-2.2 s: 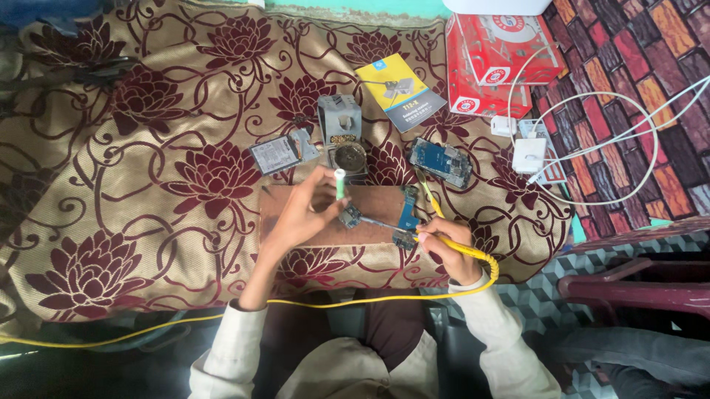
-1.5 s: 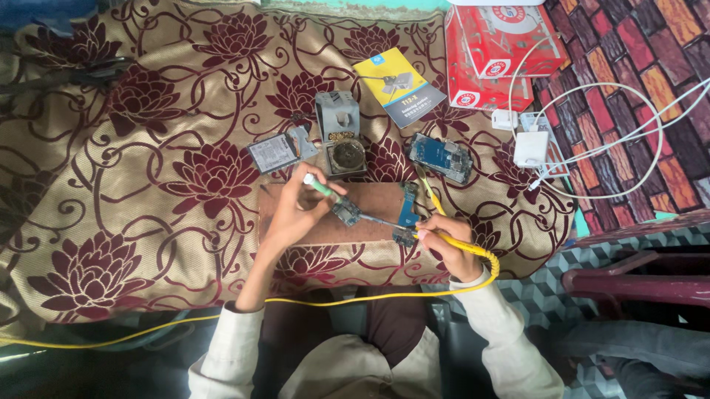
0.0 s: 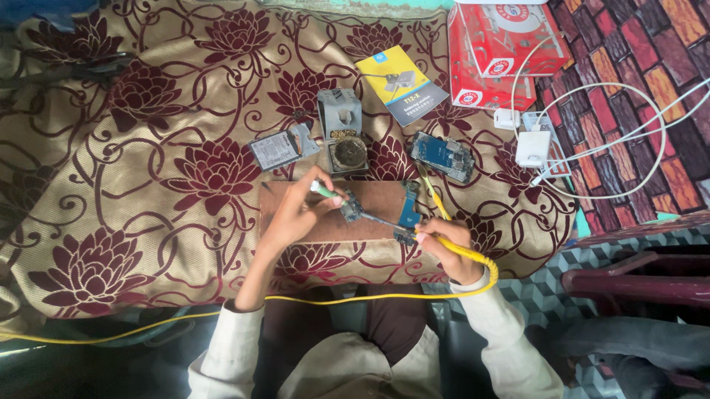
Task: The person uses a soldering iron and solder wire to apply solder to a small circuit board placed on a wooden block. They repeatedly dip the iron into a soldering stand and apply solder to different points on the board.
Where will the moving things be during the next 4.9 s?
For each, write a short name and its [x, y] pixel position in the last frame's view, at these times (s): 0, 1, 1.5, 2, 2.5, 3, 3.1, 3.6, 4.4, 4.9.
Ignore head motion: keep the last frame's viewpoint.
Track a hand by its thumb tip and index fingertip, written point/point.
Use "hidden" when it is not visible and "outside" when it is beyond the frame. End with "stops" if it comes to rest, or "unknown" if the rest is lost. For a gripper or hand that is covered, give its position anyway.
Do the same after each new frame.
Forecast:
yellow soldering iron: [420, 234] [407, 249] [397, 259] [400, 251] [400, 249] [401, 248] [401, 249] [402, 245] [407, 243] [407, 241]
right hand: [422, 238]/[423, 237] [404, 259]/[404, 252] [397, 268]/[402, 268] [398, 259]/[401, 258] [399, 258]/[403, 259] [400, 257]/[403, 257] [400, 257]/[403, 256] [402, 255]/[405, 254] [406, 253]/[409, 251] [407, 250]/[409, 251]

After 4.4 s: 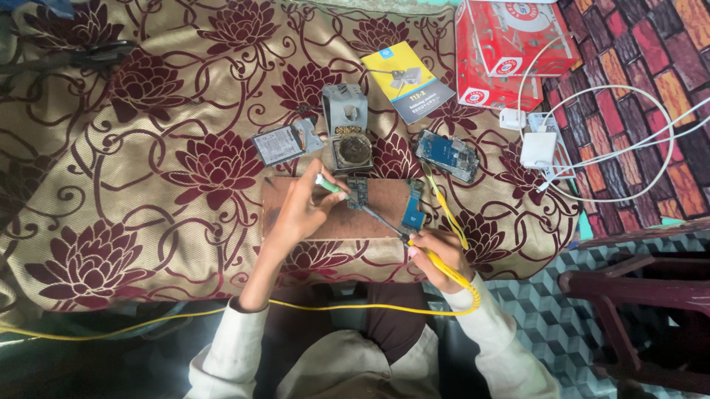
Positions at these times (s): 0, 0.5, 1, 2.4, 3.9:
yellow soldering iron: [413, 242] [412, 240] [416, 237] [429, 227] [428, 226]
right hand: [411, 252]/[414, 251] [412, 249]/[414, 250] [418, 246]/[419, 238] [439, 228]/[439, 234] [438, 225]/[433, 227]

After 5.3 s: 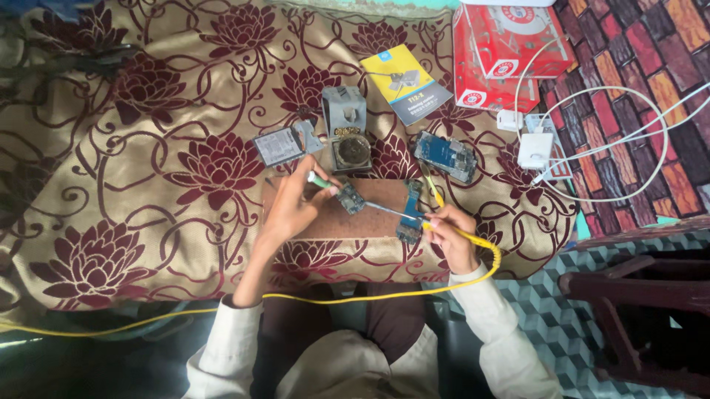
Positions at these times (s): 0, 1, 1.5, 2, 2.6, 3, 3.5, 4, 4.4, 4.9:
yellow soldering iron: [427, 223] [421, 219] [424, 211] [410, 159] [385, 127] [381, 123] [351, 118] [344, 115] stops
small green and white screwdriver: [324, 185] [327, 186] [328, 186] [329, 187] [328, 185] [329, 186] [330, 188] [327, 187] [328, 186] [350, 189]
left hand: [332, 190]/[323, 179] [337, 191]/[328, 179] [338, 192]/[329, 179] [339, 194]/[330, 179] [339, 191]/[330, 175] [340, 194]/[330, 178] [342, 195]/[332, 170] [337, 194]/[328, 175] [339, 193]/[328, 178] [357, 199]/[350, 177]
right hand: [436, 222]/[432, 226] [428, 216]/[428, 224] [432, 208]/[433, 217] [418, 157]/[421, 170] [383, 124]/[386, 134] [374, 121]/[382, 129] [341, 110]/[351, 113] [345, 134]/[348, 104] [370, 190]/[367, 185] [360, 199]/[353, 182]

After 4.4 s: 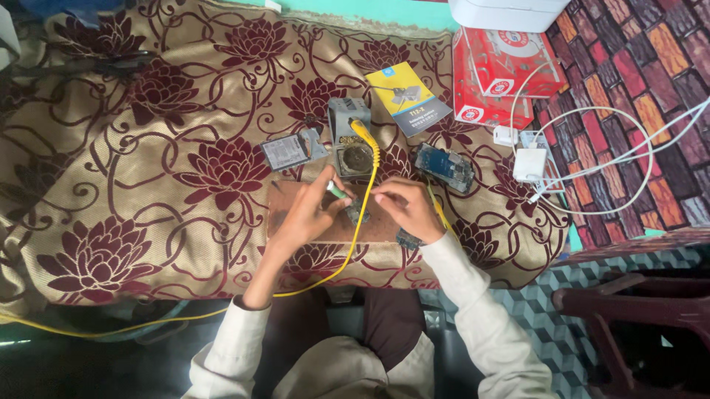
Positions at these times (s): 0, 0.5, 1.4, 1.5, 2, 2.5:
small green and white screwdriver: [339, 194] [361, 198] [420, 198] stops
small grey circuit board: [356, 212] [368, 213] [388, 215] stops
left hand: [350, 201]/[341, 186] [367, 208]/[362, 186] [370, 246]/[379, 227] [368, 242]/[372, 215] [369, 254]/[382, 230] [301, 181]/[291, 192]
right hand: [379, 200]/[376, 196] [369, 208]/[363, 192] [410, 208]/[410, 197] stops

